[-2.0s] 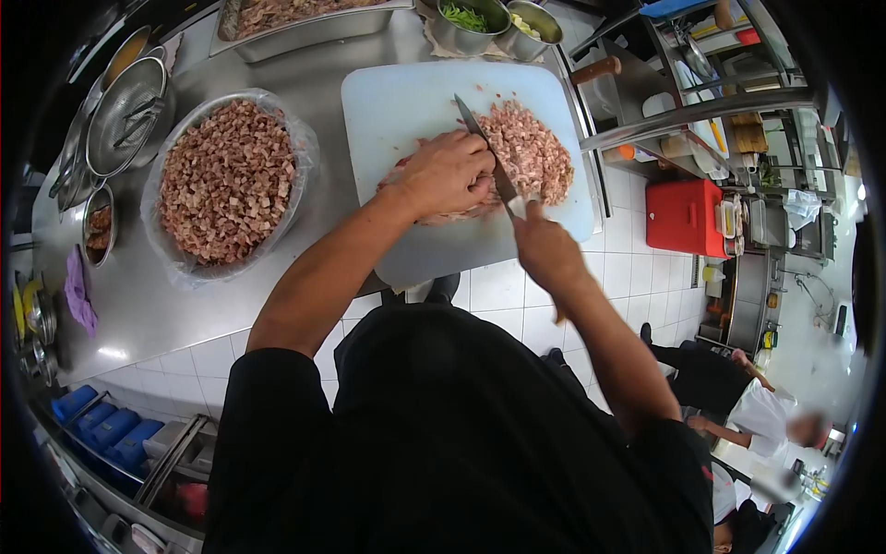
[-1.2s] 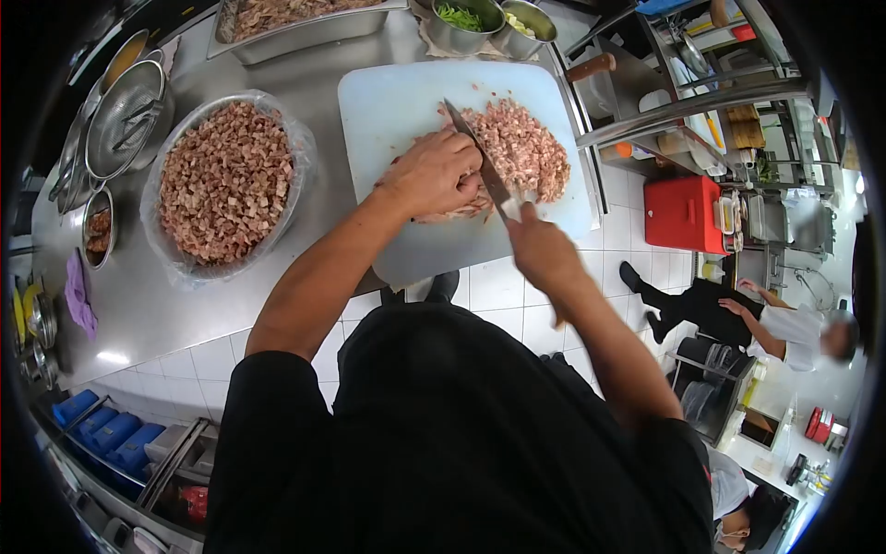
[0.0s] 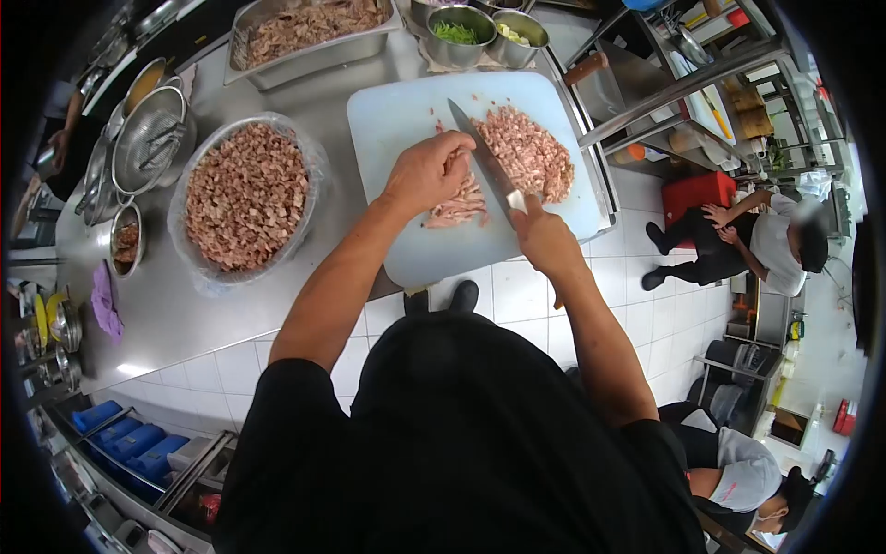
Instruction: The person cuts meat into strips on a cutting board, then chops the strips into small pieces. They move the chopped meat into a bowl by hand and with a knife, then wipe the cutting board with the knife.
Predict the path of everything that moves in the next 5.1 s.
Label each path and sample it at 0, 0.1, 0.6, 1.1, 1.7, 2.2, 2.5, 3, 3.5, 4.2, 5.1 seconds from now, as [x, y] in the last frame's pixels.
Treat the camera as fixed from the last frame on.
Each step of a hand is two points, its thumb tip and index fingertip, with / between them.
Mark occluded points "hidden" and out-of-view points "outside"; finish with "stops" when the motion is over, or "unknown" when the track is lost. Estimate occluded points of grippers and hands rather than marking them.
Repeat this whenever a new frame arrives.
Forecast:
left hand: [464, 160]/[465, 155] [453, 136]/[460, 132] [438, 148]/[433, 147] [437, 173]/[435, 161] [411, 147]/[416, 146] [395, 163]/[391, 160] [425, 143]/[436, 142] [429, 149]/[426, 144] [457, 198]/[456, 155] [475, 209]/[456, 152] [470, 156]/[463, 154]

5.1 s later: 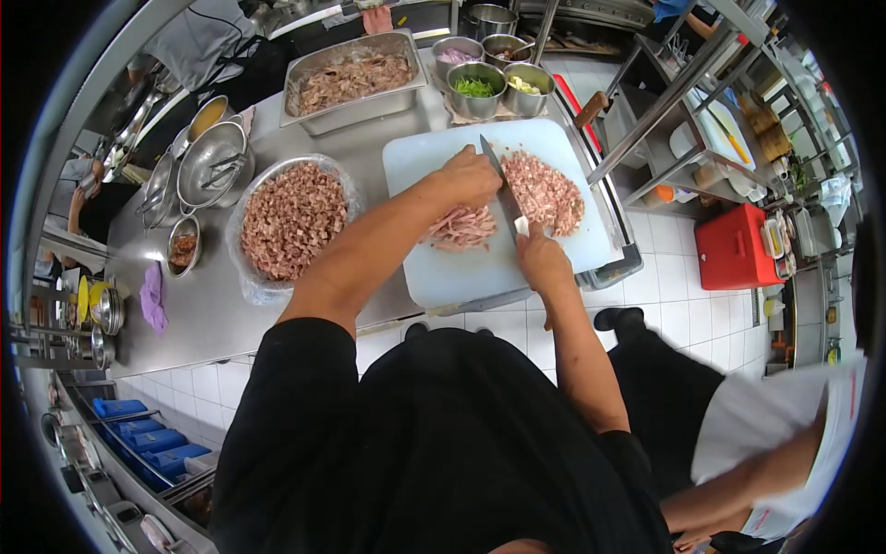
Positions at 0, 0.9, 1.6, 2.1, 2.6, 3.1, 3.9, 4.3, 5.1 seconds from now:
chef's knife with yellow handle: [515, 217] [496, 203] [483, 190] [491, 200] [501, 224] [488, 228] [484, 232] [483, 238] [481, 239]
left hand: [485, 194]/[479, 193] [464, 212]/[468, 195] [472, 223]/[475, 210] [470, 224]/[469, 213] [467, 231]/[467, 217] [463, 231]/[466, 215] [459, 229]/[457, 219] [455, 232]/[455, 219] [447, 232]/[447, 223]
right hand: [522, 239]/[534, 238] [510, 223]/[521, 217] [506, 212]/[513, 208] [505, 229]/[516, 228] [503, 240]/[516, 239] [496, 244]/[512, 239] [494, 250]/[508, 244] [491, 255]/[506, 250] [485, 260]/[501, 252]

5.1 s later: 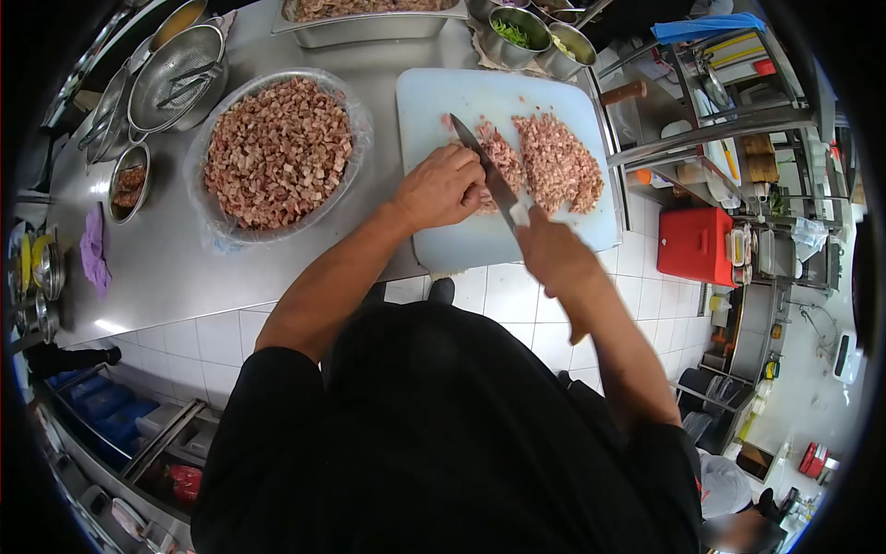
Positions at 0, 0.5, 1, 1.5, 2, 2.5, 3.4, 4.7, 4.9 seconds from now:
chef's knife with yellow handle: [511, 206] [489, 194] [505, 216] [540, 207] [535, 195] [534, 199] [525, 174] [521, 185] [528, 185]
bunch of meat strips: [471, 191] [459, 188] [460, 181] [462, 188] [497, 189] [494, 188] [500, 194] [494, 198] [495, 205]
left hand: [472, 190]/[475, 181] [469, 190]/[470, 182] [445, 104]/[453, 89] [468, 165]/[465, 159] [507, 196]/[514, 165] [430, 188]/[427, 182] [501, 206]/[511, 186] [496, 211]/[499, 188] [507, 213]/[505, 179]
right hand: [514, 231]/[528, 224] [495, 222]/[509, 219] [512, 242]/[526, 238] [546, 229]/[554, 222] [543, 221]/[552, 211] [542, 222]/[550, 215] [538, 200]/[547, 192] [527, 208]/[537, 201] [537, 203]/[543, 201]

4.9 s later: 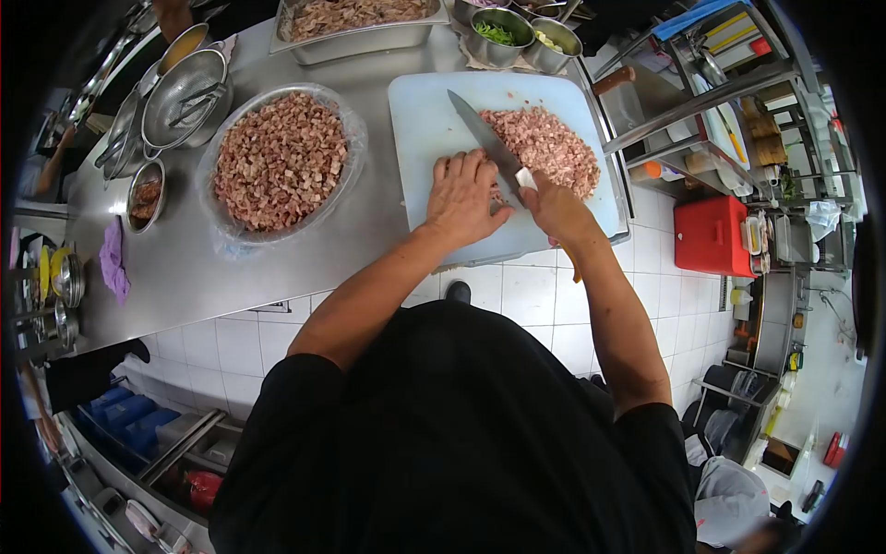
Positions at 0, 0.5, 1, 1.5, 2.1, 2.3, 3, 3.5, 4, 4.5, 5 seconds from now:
chef's knife with yellow handle: [518, 175] [499, 180] [497, 166] [501, 184] [485, 183] [493, 192] [483, 199] [468, 187] [472, 200] [457, 183] [451, 191]
bunch of meat strips: [487, 197] [480, 191] [481, 187] [475, 185] [465, 189] [466, 190] [452, 194] [443, 191] [440, 189] hidden hidden
left hand: [500, 204]/[494, 170] [478, 200]/[485, 184] [472, 196]/[477, 187] [466, 187]/[468, 177] [458, 189]/[463, 177] [456, 195]/[462, 183] [446, 203]/[450, 188] [440, 201]/[446, 188] [435, 197]/[439, 183] [431, 189]/[435, 182] [416, 186]/[418, 180]
right hand: [527, 190]/[535, 190] [507, 202]/[522, 196] [508, 193]/[520, 190] [510, 202]/[522, 205] [494, 205]/[509, 199] [498, 214]/[511, 214] [484, 219]/[500, 214] [474, 209]/[493, 204] [472, 217]/[491, 213] [464, 210]/[481, 202] [462, 213]/[478, 208]

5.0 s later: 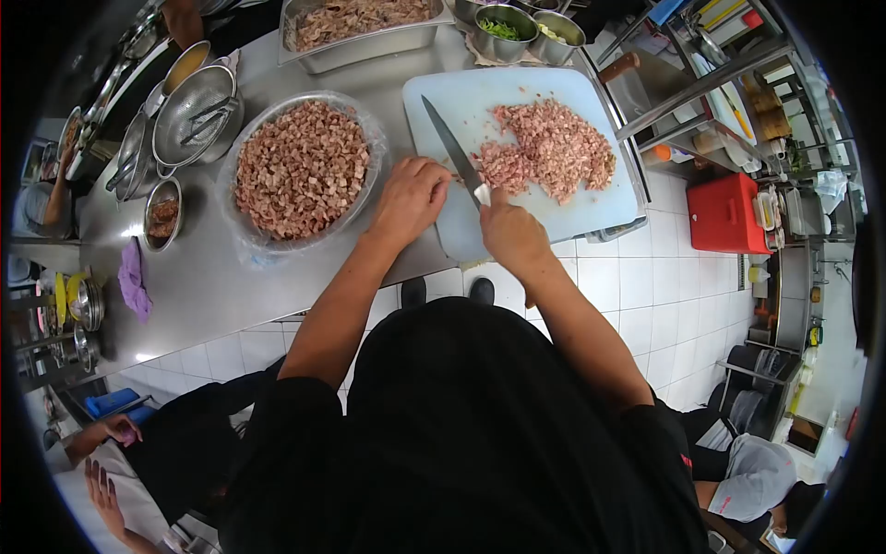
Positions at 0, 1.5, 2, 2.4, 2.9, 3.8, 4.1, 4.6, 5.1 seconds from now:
chef's knife with yellow handle: [475, 187] [606, 169] [600, 149] [639, 203] [585, 234] [578, 237] [577, 238] [576, 237] [568, 215]
pile of chopped meat: [554, 147] [548, 157] [533, 160] [536, 161] [520, 154] [525, 154] [521, 150] [522, 153] [519, 133]
left hand: [441, 185]/[443, 178] [573, 113]/[570, 117] [516, 115]/[514, 109] [564, 225]/[568, 163] [598, 201]/[597, 169] [595, 191]/[594, 187] [594, 193]/[591, 189] [591, 196]/[585, 191] [586, 162]/[577, 157]
right hand: [488, 209]/[502, 202] [609, 193]/[615, 192] [607, 170]/[614, 162] [647, 216]/[650, 211] [596, 246]/[587, 255] [585, 249]/[575, 256] [586, 251]/[573, 249] [581, 251]/[572, 257] [575, 228]/[569, 240]

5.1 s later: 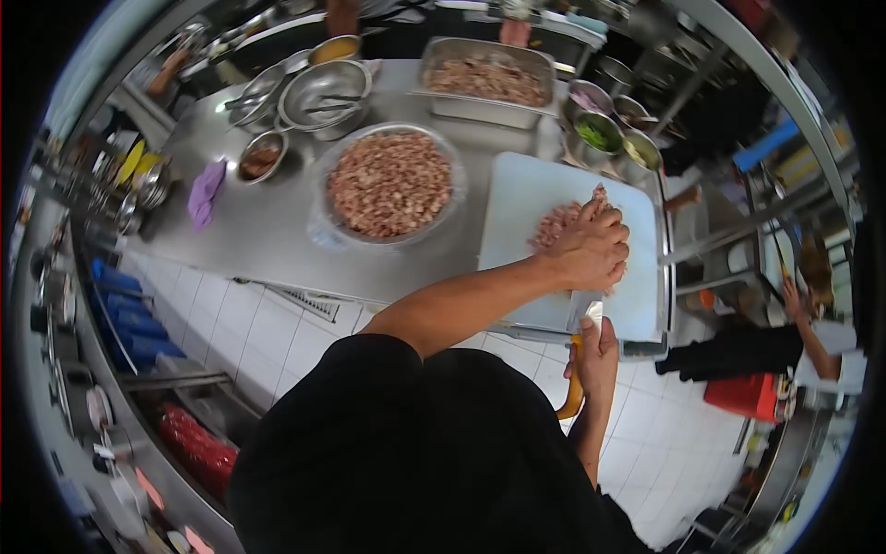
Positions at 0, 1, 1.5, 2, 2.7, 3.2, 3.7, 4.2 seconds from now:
chef's knife with yellow handle: [584, 305] [613, 298] [638, 267] [640, 326] [595, 322] [567, 323] [561, 293] [457, 261]
pile of chopped meat: [574, 230] [567, 246] [567, 246] [567, 246] [574, 247] [574, 237] [574, 230] [557, 237]
left hand: [614, 265]/[609, 259] [448, 170]/[441, 144] [394, 123]/[395, 119] [558, 212]/[555, 185] [595, 294]/[609, 252] [591, 277]/[593, 272] [581, 236]/[578, 227] [399, 159]/[393, 144]
right hand: [586, 316]/[578, 327] [616, 320]/[615, 318] [637, 290]/[643, 276] [648, 342]/[646, 336] [599, 342]/[594, 351] [569, 339]/[564, 351] [561, 312]/[559, 321] [472, 278]/[484, 283]

